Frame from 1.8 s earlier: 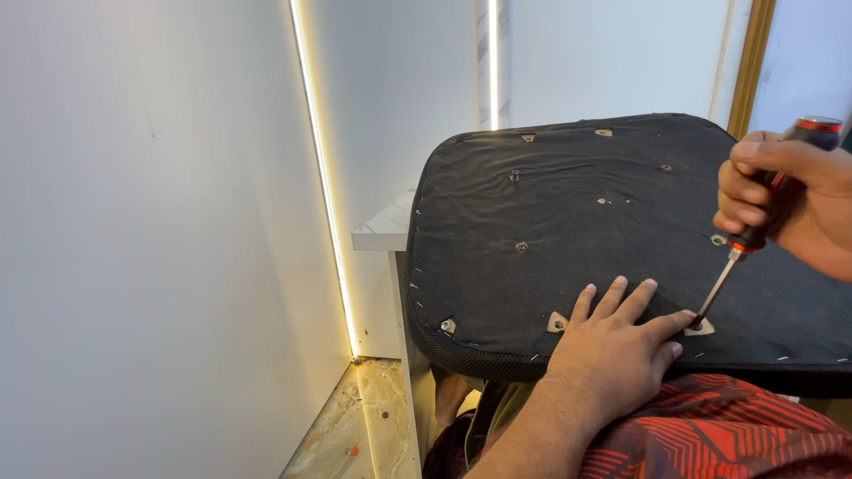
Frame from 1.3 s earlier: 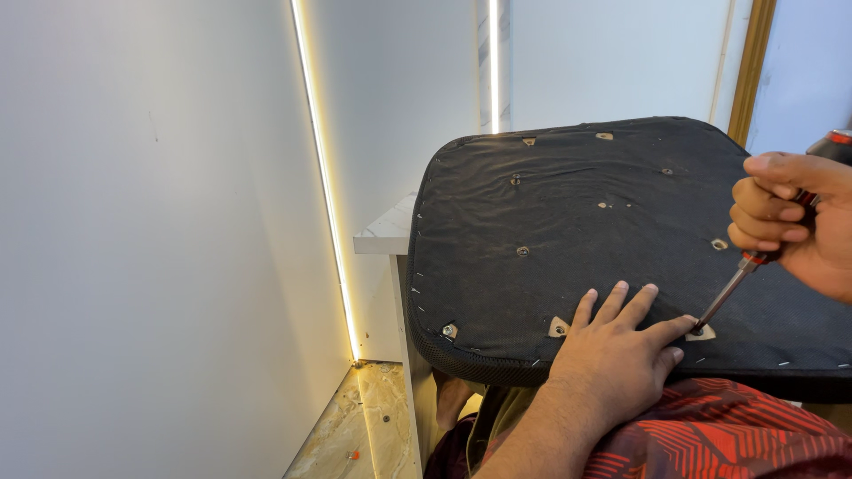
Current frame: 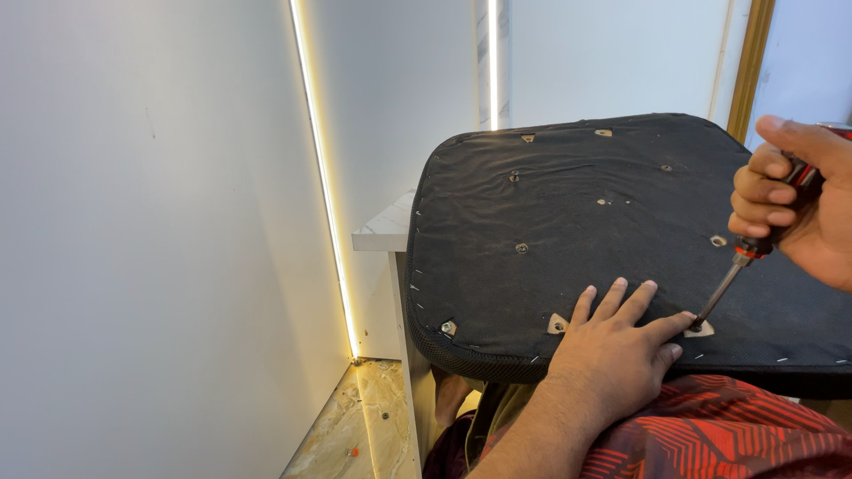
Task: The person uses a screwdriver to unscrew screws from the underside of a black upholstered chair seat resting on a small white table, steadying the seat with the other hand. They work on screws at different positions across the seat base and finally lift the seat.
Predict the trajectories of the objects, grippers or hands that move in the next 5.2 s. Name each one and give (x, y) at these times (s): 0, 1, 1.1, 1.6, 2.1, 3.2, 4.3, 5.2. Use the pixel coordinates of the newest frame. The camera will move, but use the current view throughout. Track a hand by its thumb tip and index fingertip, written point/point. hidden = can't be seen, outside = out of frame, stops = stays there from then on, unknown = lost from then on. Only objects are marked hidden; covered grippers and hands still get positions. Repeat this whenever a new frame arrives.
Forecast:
red and black screwdriver: (765, 230) (770, 243) (775, 240) (758, 234) (759, 230) (736, 241) (781, 232) (780, 230)
left hand: (681, 352)/(690, 319) (682, 357)/(692, 322) (682, 357)/(692, 322) (682, 353)/(691, 319) (682, 351)/(692, 317) (725, 312)/(707, 298) (737, 288)/(743, 289) (737, 290)/(736, 291)
right hand: (772, 123)/(786, 179) (762, 173)/(816, 208) (767, 167)/(821, 197) (729, 160)/(757, 194) (720, 208)/(729, 195) (734, 233)/(735, 199) (792, 198)/(794, 167) (788, 188)/(795, 157)

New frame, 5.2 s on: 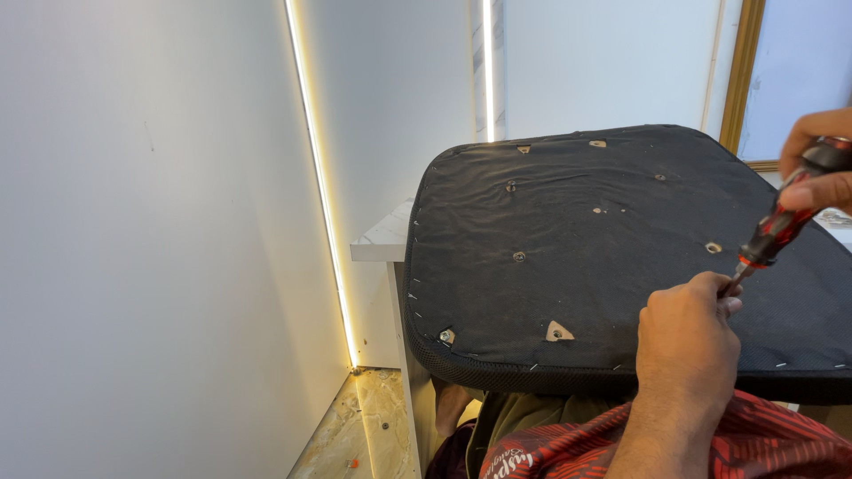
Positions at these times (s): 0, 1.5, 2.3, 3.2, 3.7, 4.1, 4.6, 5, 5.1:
red and black screwdriver: (772, 234) (781, 232) (772, 224) (772, 224) (772, 223) (771, 224) (763, 218) (774, 223) (781, 223)
right hand: (779, 193)/(786, 163) (795, 184)/(796, 163) (805, 193)/(780, 159) (806, 190)/(786, 156) (806, 197)/(777, 160) (793, 185)/(784, 159) (802, 190)/(778, 162) (802, 184)/(782, 157) (797, 183)/(784, 158)

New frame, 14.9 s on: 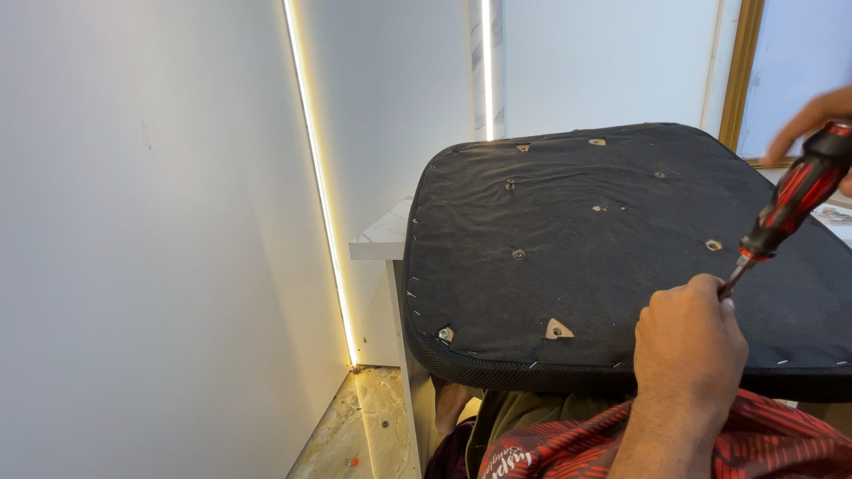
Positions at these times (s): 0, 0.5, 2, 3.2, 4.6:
left hand: (728, 300)/(720, 301) (727, 298)/(718, 300) (728, 296)/(720, 294) (749, 288)/(745, 292) (740, 292)/(737, 291)

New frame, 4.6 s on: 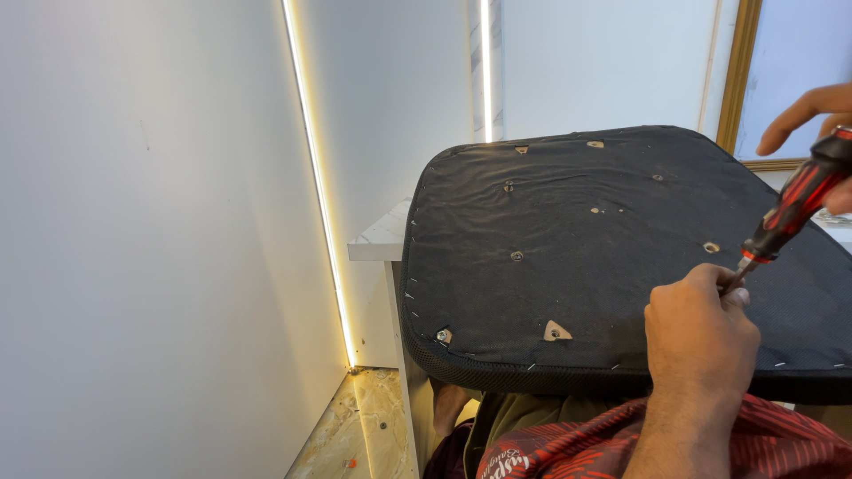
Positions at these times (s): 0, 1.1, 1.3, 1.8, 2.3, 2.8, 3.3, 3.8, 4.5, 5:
right hand: (762, 177)/(762, 143) (763, 176)/(766, 146) (763, 177)/(768, 147) (764, 177)/(770, 149) (766, 176)/(772, 149) (767, 173)/(772, 149) (767, 172)/(775, 149) (772, 171)/(780, 149) stops

